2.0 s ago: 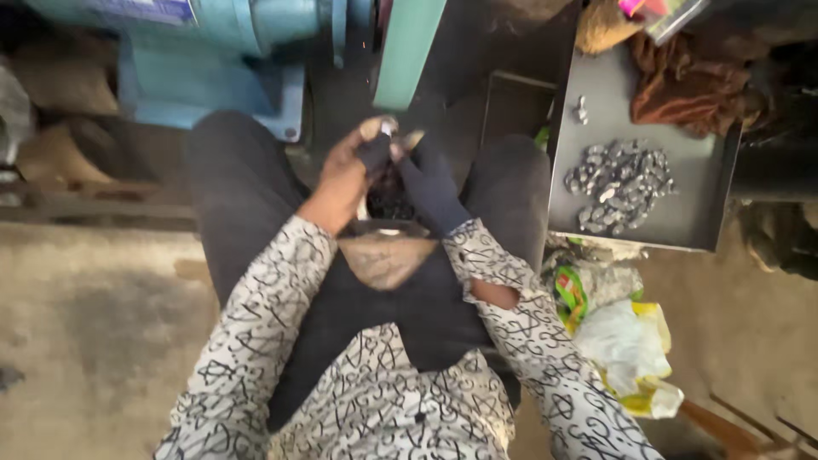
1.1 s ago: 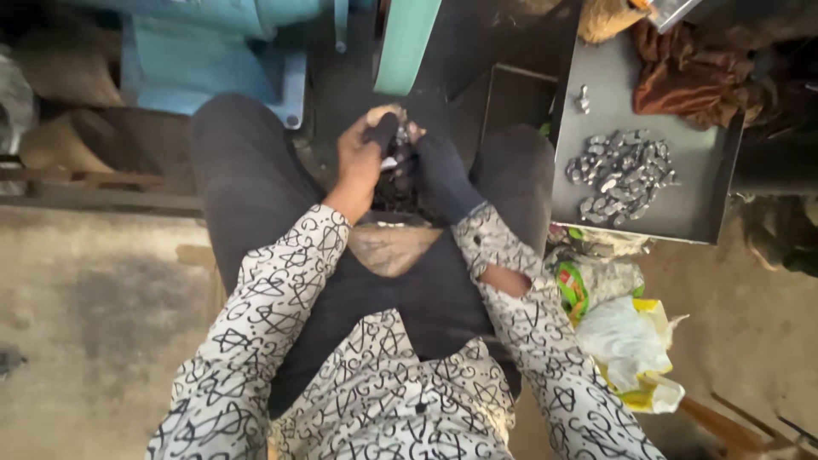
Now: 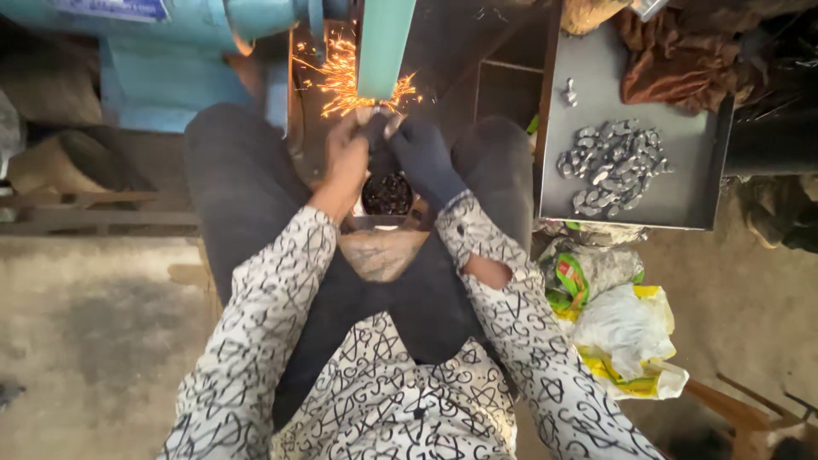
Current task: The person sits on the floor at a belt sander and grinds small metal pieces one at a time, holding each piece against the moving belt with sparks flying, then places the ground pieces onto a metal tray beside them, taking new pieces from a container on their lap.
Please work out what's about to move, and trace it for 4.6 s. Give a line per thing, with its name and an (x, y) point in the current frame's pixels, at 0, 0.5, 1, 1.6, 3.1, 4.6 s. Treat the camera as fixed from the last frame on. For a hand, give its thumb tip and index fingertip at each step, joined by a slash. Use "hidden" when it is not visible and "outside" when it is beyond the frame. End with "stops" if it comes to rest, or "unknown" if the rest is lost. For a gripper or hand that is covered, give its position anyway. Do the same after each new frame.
small shiny metal piece: (570, 92) (597, 62) (403, 161) (384, 157) (389, 126) (400, 133)
left hand: (377, 123)/(386, 113) (445, 199)/(461, 196) (400, 132)/(411, 124) (376, 139)/(381, 124) (380, 126)/(385, 109) (382, 156)/(396, 119)
right hand: (386, 127)/(391, 137) (580, 65)/(597, 60) (407, 171)/(411, 164) (395, 155)/(383, 166) (400, 119)/(389, 130) (439, 127)/(445, 112)

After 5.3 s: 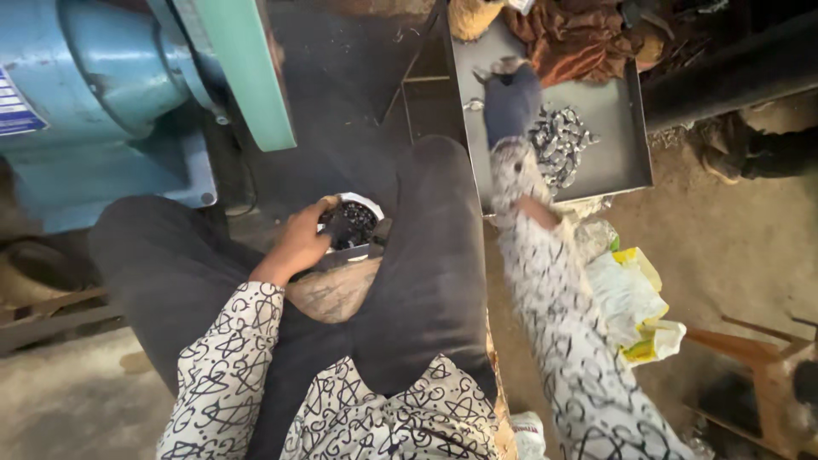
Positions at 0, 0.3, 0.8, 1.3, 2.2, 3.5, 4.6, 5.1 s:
small shiny metal piece: hidden (305, 193) (283, 160) (276, 174) (291, 188) (300, 176) hidden hidden
small shiny metal piece: (474, 105) (474, 105) (474, 105) (474, 105) (474, 105) (474, 105) (321, 173) (298, 159)
left hand: (324, 231)/(336, 198) (293, 182)/(298, 168) (275, 173)/(290, 168) (270, 187)/(276, 171) (279, 180)/(284, 167) (281, 197)/(298, 184) (310, 206)/(294, 164) (269, 181)/(289, 174)
right hand: (490, 58)/(491, 52) (315, 209)/(311, 203) (291, 179)/(283, 189) (292, 183)/(299, 165) (287, 195)/(290, 181) (316, 183)/(303, 205) (332, 159)/(327, 157) (288, 176)/(281, 188)

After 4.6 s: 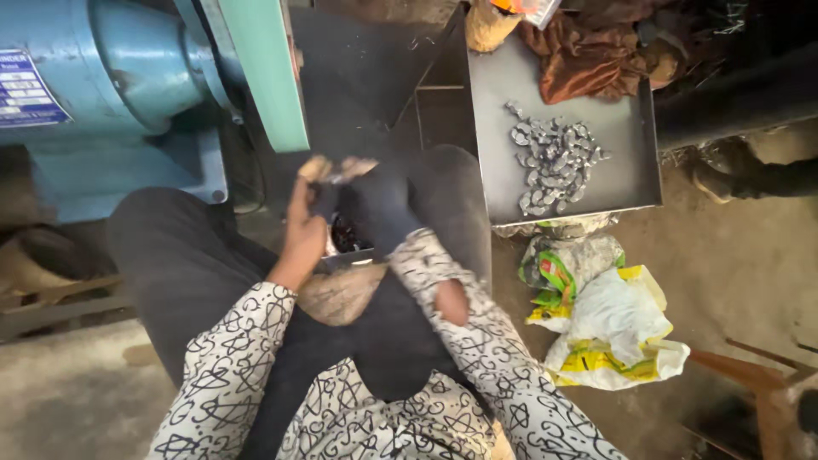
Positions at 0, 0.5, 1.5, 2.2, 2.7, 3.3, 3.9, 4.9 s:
small shiny metal piece: (335, 176) (297, 169) (313, 152) (307, 189) (300, 170) (301, 175) (322, 173) hidden
small shiny metal piece: (514, 110) (514, 110) (514, 110) (514, 110) (514, 110) (514, 110) (514, 110) (317, 200)
left hand: (323, 208)/(310, 165) (285, 181)/(306, 175) (312, 184)/(319, 158) (295, 177)/(304, 170) (291, 179)/(299, 165) (305, 189)/(302, 167) (313, 197)/(316, 171) (295, 192)/(301, 178)
right hand: (350, 161)/(345, 160) (305, 177)/(297, 189) (327, 148)/(319, 157) (319, 184)/(315, 199) (305, 165)/(304, 163) (323, 190)/(329, 189) (341, 182)/(343, 173) (312, 199)/(304, 208)

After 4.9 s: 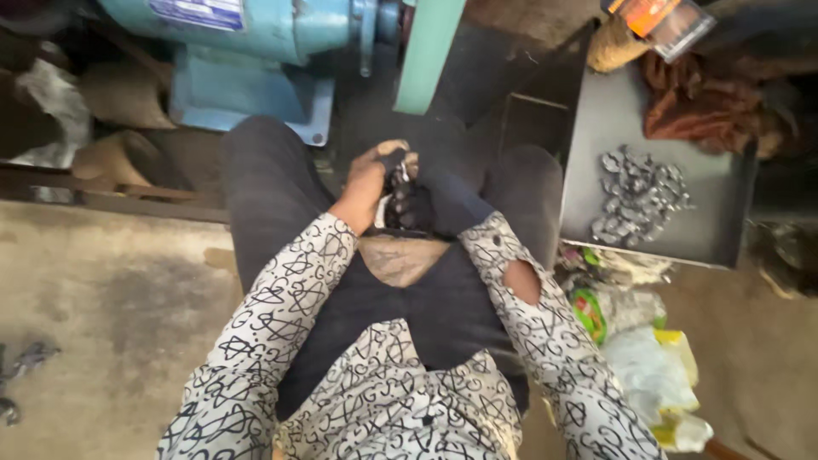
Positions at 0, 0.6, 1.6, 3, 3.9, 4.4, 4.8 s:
small shiny metal piece: (403, 170) (411, 127) (410, 148) hidden hidden hidden hidden
small shiny metal piece: hidden hidden hidden hidden (401, 155) (411, 128) (418, 124)
left hand: (398, 153)/(406, 142) (400, 147)/(413, 130) (398, 140)/(406, 133) (409, 203)/(424, 167) (388, 153)/(402, 138) (402, 138)/(411, 128) (404, 136)/(411, 127)
right hand: (411, 164)/(400, 170) (411, 137)/(402, 144) (411, 151)/(412, 147) (590, 144)/(601, 126) (417, 159)/(406, 164) (415, 141)/(415, 142) (424, 125)/(419, 126)

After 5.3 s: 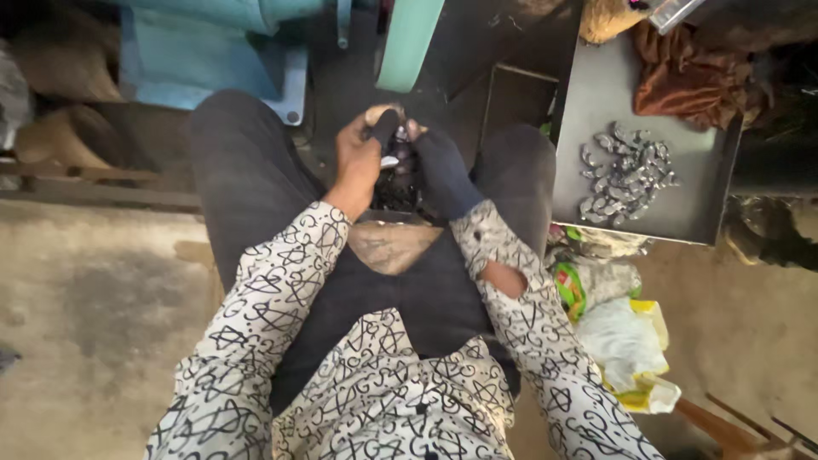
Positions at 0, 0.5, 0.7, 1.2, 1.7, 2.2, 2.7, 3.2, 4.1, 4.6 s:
small shiny metal piece: (401, 132) (421, 100) (402, 115) (408, 111) hidden hidden hidden hidden hidden hidden
small shiny metal piece: hidden hidden hidden hidden (573, 110) (393, 139) (398, 105) (415, 96) (421, 99) (400, 105)
left hand: (389, 125)/(396, 119) (402, 125)/(410, 105) (401, 129)/(403, 104) (404, 137)/(413, 114) (418, 181)/(434, 159) (381, 130)/(390, 119) (392, 115)/(402, 110) (405, 123)/(415, 101) (396, 132)/(408, 104) (394, 110)/(403, 109)
right hand: (411, 128)/(405, 134) (435, 101)/(422, 102) (411, 133)/(407, 136) (417, 138)/(422, 129) (564, 112)/(571, 98) (403, 145)/(393, 150) (399, 119)/(390, 128) (423, 97)/(414, 102) (440, 97)/(427, 103) (404, 118)/(403, 139)

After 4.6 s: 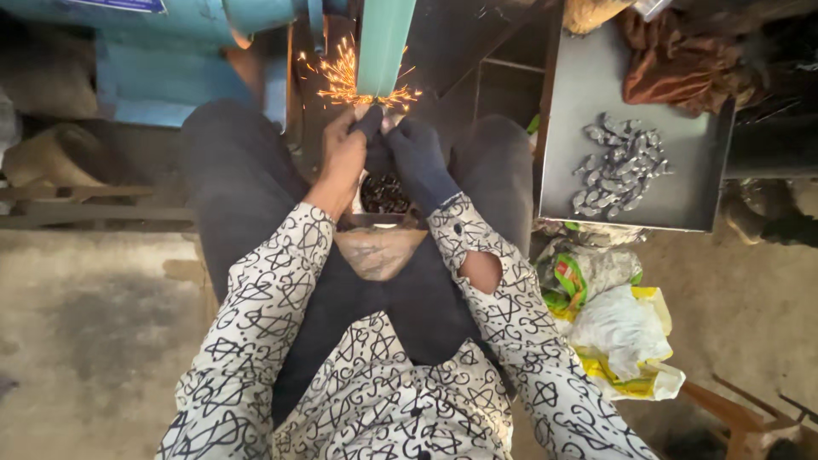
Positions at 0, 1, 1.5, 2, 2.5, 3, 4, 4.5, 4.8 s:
small shiny metal piece: hidden hidden (369, 144) (374, 114) (392, 101) (377, 135) (383, 114) hidden hidden
left hand: (375, 115)/(385, 113) (403, 148)/(413, 134) (365, 134)/(372, 122) (367, 123)/(380, 115) (386, 138)/(393, 107) (363, 123)/(372, 118) (378, 121)/(381, 108) (390, 196)/(407, 151) (402, 153)/(399, 120)
right hand: (387, 121)/(388, 142) (469, 116)/(480, 99) (380, 152)/(368, 163) (375, 141)/(371, 134) (401, 105)/(392, 107) (379, 142)/(384, 129) (383, 131)/(385, 129) (593, 149)/(598, 143) (437, 120)/(440, 124)

